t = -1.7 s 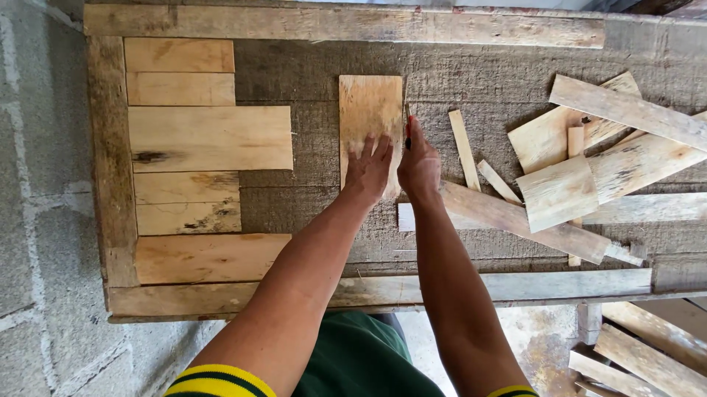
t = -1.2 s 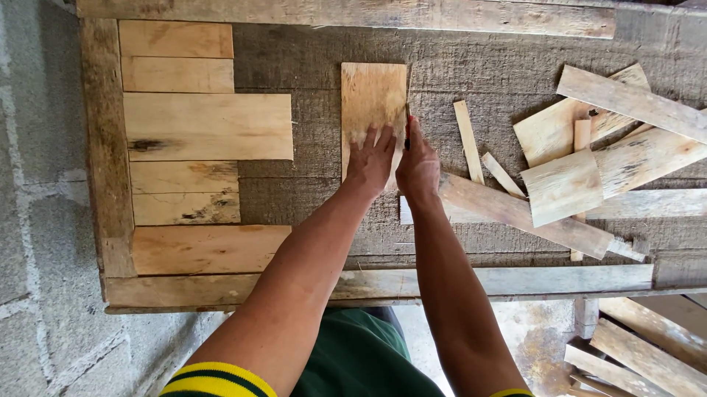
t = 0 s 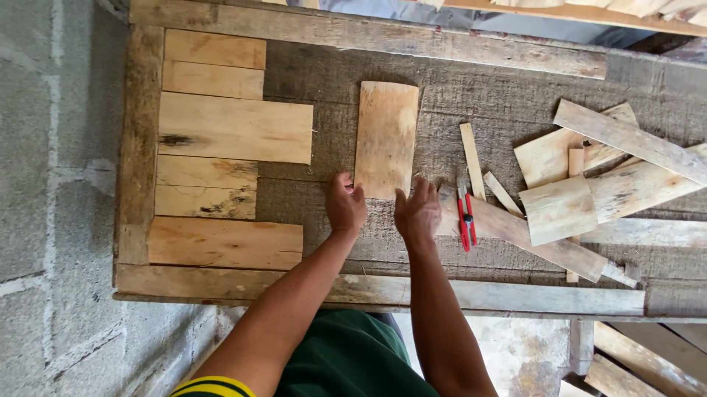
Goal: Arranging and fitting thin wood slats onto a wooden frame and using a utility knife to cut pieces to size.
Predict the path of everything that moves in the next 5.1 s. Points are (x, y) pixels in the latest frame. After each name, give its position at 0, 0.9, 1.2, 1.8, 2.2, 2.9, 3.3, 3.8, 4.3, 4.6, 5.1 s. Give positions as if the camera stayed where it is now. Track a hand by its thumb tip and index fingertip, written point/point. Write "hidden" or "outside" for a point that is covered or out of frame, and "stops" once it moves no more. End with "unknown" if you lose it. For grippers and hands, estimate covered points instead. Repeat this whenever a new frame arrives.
wide tan rectangular wood slat: (386, 140) (378, 159) (380, 161) (379, 174) (382, 174) (384, 181) (381, 204) (375, 205) stops
left hand: (361, 183)/(349, 174) (362, 200)/(356, 192) (363, 200)/(356, 193) (363, 207)/(362, 202) (359, 206)/(362, 203) (359, 210)/(353, 203) (367, 202)/(364, 199) (357, 208)/(354, 202) stops
right hand: (400, 189)/(416, 182) (385, 195)/(395, 199) (387, 193)/(396, 201) (382, 204)/(383, 197) (382, 206)/(388, 204) (387, 210)/(391, 203) (393, 204)/(389, 202) (389, 207)/(391, 210) (390, 204)/(388, 208) (388, 204)/(386, 211) (377, 205)/(387, 206)

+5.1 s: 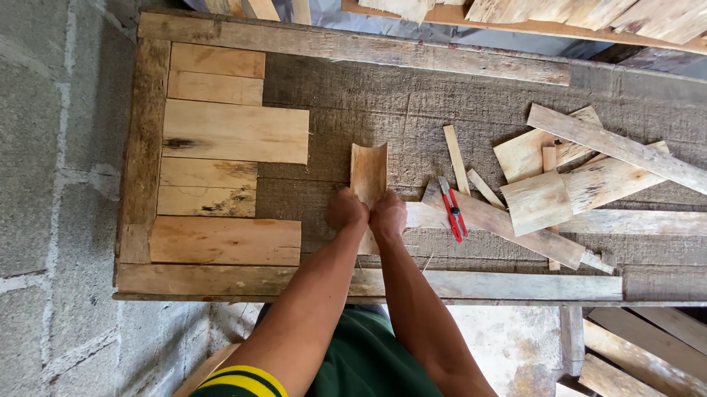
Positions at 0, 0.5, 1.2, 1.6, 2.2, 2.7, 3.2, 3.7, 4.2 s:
wide tan rectangular wood slat: (369, 198) (371, 205) (366, 202) (368, 202) (340, 140) (344, 89) (324, 77) stops
left hand: (355, 200)/(352, 198) (352, 190)/(346, 193) (351, 187)/(345, 188) (347, 189)/(343, 191) (313, 159)/(313, 162) (257, 116)/(258, 115) (245, 108)/(247, 92) stops
right hand: (374, 201)/(383, 202) (385, 203)/(388, 208) (378, 202)/(381, 202) (384, 198)/(389, 199) (387, 171)/(388, 168) (380, 98)/(384, 99) (360, 83)/(365, 83) (356, 90)/(365, 86) (355, 91)/(364, 87)

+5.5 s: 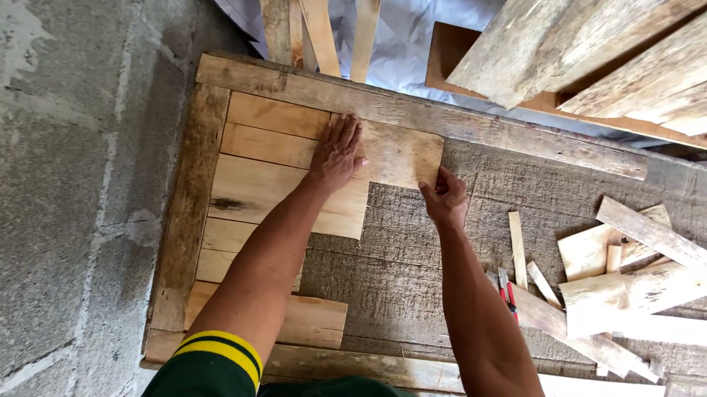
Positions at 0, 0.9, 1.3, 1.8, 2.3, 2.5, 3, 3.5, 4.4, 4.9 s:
small pale squarish wood slat: (597, 305) (597, 305) (597, 305) (597, 305) (597, 305) (597, 305) (597, 305) (597, 305) (614, 287) (651, 285)
long whitish wood strip: (657, 329) (657, 329) (657, 329) (657, 329) (657, 329) (657, 329) (657, 329) (678, 335) (698, 343) outside
left hand: (368, 160)/(360, 119) (360, 169)/(360, 118) (354, 172)/(358, 121) (374, 175)/(365, 131) (428, 332)/(430, 285) (430, 332)/(432, 288) (448, 329)/(454, 301) (477, 335)/(464, 306) (506, 324)/(484, 311) (564, 326)/(535, 308)
right hand: (421, 186)/(439, 171) (418, 193)/(445, 170) (425, 189)/(451, 170) (416, 286)/(427, 274) (461, 346)/(465, 334) (486, 357)/(492, 346) (572, 364)/(592, 357) (588, 338)/(650, 324) (639, 321)/(632, 315) (652, 324)/(660, 312)

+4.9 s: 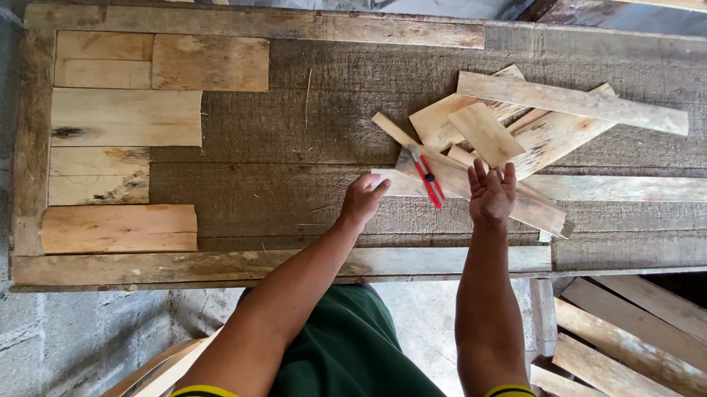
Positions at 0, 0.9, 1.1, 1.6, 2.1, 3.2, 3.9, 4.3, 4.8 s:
small pale squarish wood slat: (486, 133) (447, 126) stops
long wide slat with black speckles: (558, 131) (558, 131) (558, 131) (563, 128) (554, 144) (548, 132) (554, 135) (480, 169) (411, 183)
pinkish-brown wood strip: (482, 191) (482, 183) (483, 184) (483, 176) stops
left hand: (389, 181)/(378, 177) (334, 236)/(336, 226) (331, 236)/(336, 223) (337, 229)/(338, 222) (344, 227)/(340, 222) (381, 224)/(373, 204) (377, 233)/(368, 211) (378, 187)/(377, 180) (323, 179)/(317, 162)
right hand: (493, 172)/(509, 162) (475, 200)/(487, 158) (488, 193)/(487, 163) (507, 172)/(536, 152) (530, 182)/(548, 155) (517, 171)/(543, 172) (523, 164)/(528, 164) (418, 199)/(419, 189) (419, 197)/(410, 197)

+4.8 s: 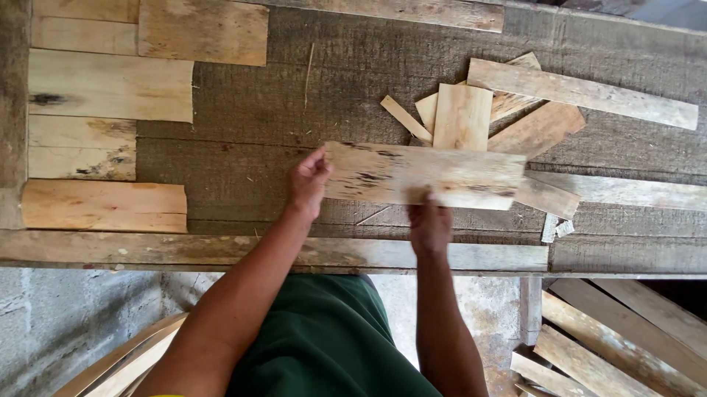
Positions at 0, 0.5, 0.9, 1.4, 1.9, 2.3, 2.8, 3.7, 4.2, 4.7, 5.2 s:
long wide slat with black speckles: (424, 176) (355, 172) (330, 173) (239, 170) (168, 152) (152, 141) (161, 145) (130, 131) (105, 134) stops
left hand: (332, 165)/(326, 146) (264, 165)/(257, 149) (238, 173)/(236, 154) (142, 166)/(141, 153) (65, 144)/(65, 132) (58, 140)/(55, 122) (69, 139)/(68, 123) (2, 134)/(5, 127) (42, 145)/(16, 115) (70, 145)/(49, 118) (71, 144)/(48, 118)
right hand: (432, 193)/(423, 192) (445, 176)/(446, 169) (402, 171)/(403, 164) (295, 181)/(317, 153) (233, 152)/(241, 144) (215, 146)/(221, 141) (230, 148)/(234, 147) (220, 135)/(224, 133) (195, 137)/(201, 133) (184, 142)/(190, 141) (180, 144)/(189, 145)

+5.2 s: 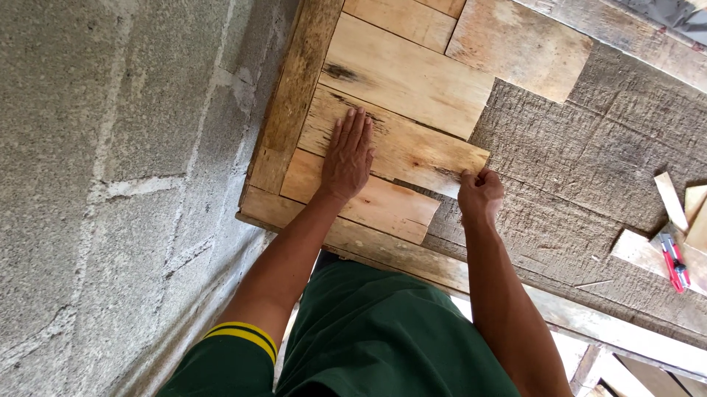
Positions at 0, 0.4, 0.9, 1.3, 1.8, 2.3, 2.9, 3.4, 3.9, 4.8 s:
red utility knife: (675, 262) (675, 262) (675, 262) (675, 262) (675, 262) (675, 262) (652, 246) (411, 172) (391, 156) (393, 153)
left hand: (374, 146)/(368, 114) (373, 146)/(367, 115) (373, 146)/(368, 114) (374, 146)/(369, 115) (372, 151)/(371, 119) (383, 159)/(359, 119) (389, 167)/(371, 130) (382, 156)/(388, 121) (381, 159)/(387, 119) (378, 167)/(385, 120)
right hand: (465, 172)/(469, 175) (462, 173)/(477, 177) (462, 174)/(475, 179) (462, 175)/(475, 179) (496, 192)/(495, 194) (655, 272)/(688, 258) (627, 250)/(645, 254) (401, 182)/(423, 156) (383, 171)/(410, 146) (381, 168)/(409, 145)

